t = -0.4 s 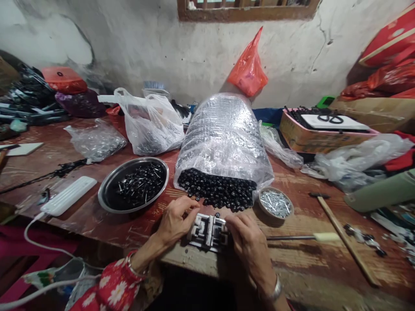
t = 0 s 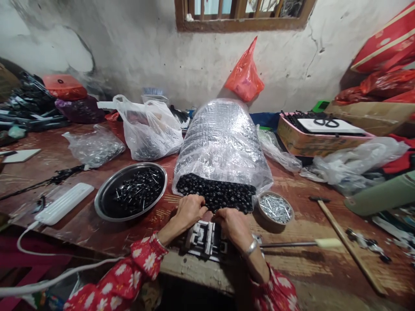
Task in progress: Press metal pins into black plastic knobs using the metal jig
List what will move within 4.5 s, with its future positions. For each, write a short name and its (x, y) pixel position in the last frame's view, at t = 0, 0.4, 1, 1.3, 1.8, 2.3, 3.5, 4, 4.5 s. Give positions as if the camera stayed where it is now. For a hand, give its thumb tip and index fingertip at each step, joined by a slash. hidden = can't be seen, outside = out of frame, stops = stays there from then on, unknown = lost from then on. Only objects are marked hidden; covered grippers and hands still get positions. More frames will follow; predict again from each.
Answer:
left hand: (205, 207)/(205, 209) (203, 206)/(204, 206) (199, 227)/(203, 226) (198, 226)/(199, 229) (198, 227)/(200, 228) (198, 226)/(200, 226) (214, 237)/(216, 241) (210, 232)/(212, 237) (204, 230)/(208, 234)
right hand: (217, 218)/(216, 222) (227, 217)/(224, 217) (223, 230)/(222, 234) (222, 231)/(222, 235) (268, 215)/(265, 214) (281, 209)/(278, 212) (227, 234)/(225, 237) (282, 209)/(281, 210) (279, 211)/(277, 209)

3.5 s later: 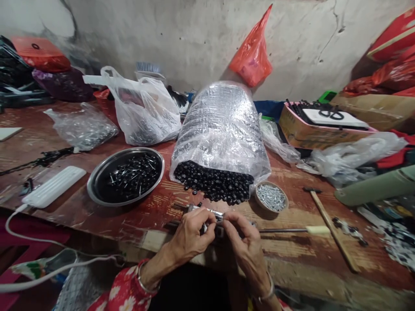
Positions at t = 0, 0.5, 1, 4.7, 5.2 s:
left hand: (211, 223)/(214, 227) (207, 218)/(209, 223) (201, 216)/(205, 219) (194, 226)/(200, 211) (195, 230)/(199, 224)
right hand: (225, 221)/(222, 223) (278, 198)/(277, 199) (275, 200)/(273, 198) unknown

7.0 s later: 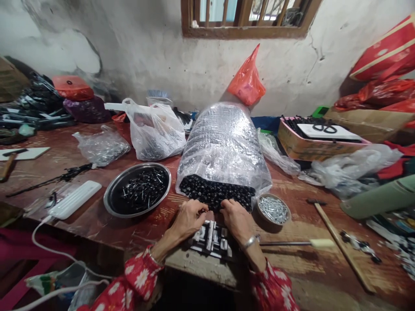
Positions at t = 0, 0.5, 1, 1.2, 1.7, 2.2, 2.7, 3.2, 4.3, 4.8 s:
left hand: (204, 213)/(208, 212) (200, 234)/(200, 236) (201, 236)/(200, 237) (199, 236)/(201, 236) (197, 236)/(202, 236) (200, 237)/(201, 238) (200, 205)/(200, 204) (198, 209)/(199, 207) (188, 246)/(191, 238) (196, 231)/(207, 226)
right hand: (225, 208)/(222, 210) (227, 235)/(224, 229) (224, 243)/(221, 245) (224, 244)/(221, 243) (224, 244)/(219, 240) (223, 244)/(221, 246) (215, 202)/(212, 201) (218, 202)/(216, 204) (220, 205)/(215, 202) (225, 234)/(219, 233)

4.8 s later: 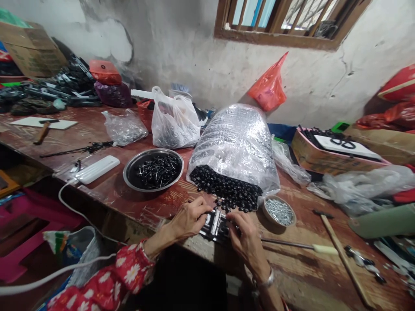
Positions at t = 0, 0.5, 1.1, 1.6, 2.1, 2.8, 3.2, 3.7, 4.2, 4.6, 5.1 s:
left hand: (204, 214)/(214, 212) (207, 213)/(216, 214) (206, 213)/(214, 212) (205, 219)/(213, 212) (203, 225)/(212, 209) (202, 213)/(210, 208) (202, 212)/(208, 206) (201, 212)/(206, 207) (201, 212)/(207, 208) (201, 213)/(206, 208) (200, 215)/(205, 213)
right hand: (231, 222)/(225, 220) (230, 219)/(225, 220) (228, 217)/(226, 221) (228, 218)/(225, 220) (229, 219)/(227, 221) (212, 225)/(209, 221) (209, 221)/(205, 216) (212, 219)/(210, 218) (210, 221)/(206, 223) stops

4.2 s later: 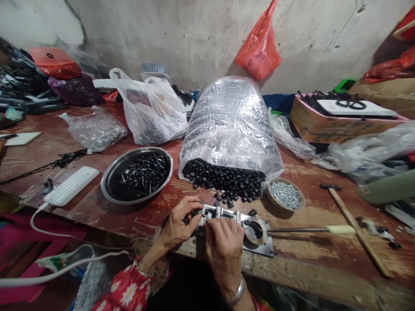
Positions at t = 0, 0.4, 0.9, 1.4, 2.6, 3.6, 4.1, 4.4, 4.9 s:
black plastic knob: (191, 215) (191, 216) (192, 220) (196, 227) hidden hidden hidden hidden hidden
left hand: (199, 216)/(205, 209) (199, 216)/(205, 209) (198, 219)/(204, 216) (203, 226)/(207, 220) (205, 220)/(210, 210) (205, 220)/(210, 209) stops
right hand: (210, 224)/(206, 228) (211, 225)/(205, 226) (212, 222)/(208, 229) (223, 230)/(216, 222) (230, 228)/(231, 214) (289, 195)/(284, 196) (283, 194)/(281, 197) (279, 194)/(276, 198) (286, 203)/(279, 202)

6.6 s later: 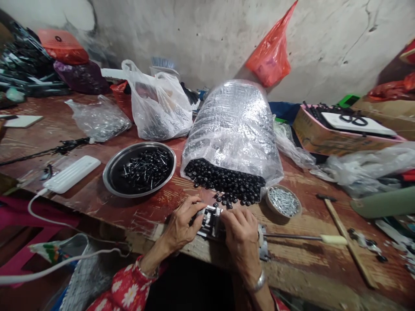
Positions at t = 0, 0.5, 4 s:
left hand: (200, 215)/(207, 206) (201, 215)/(207, 207) (206, 226)/(212, 222)
right hand: (226, 217)/(220, 215) (225, 230)/(218, 225) unknown

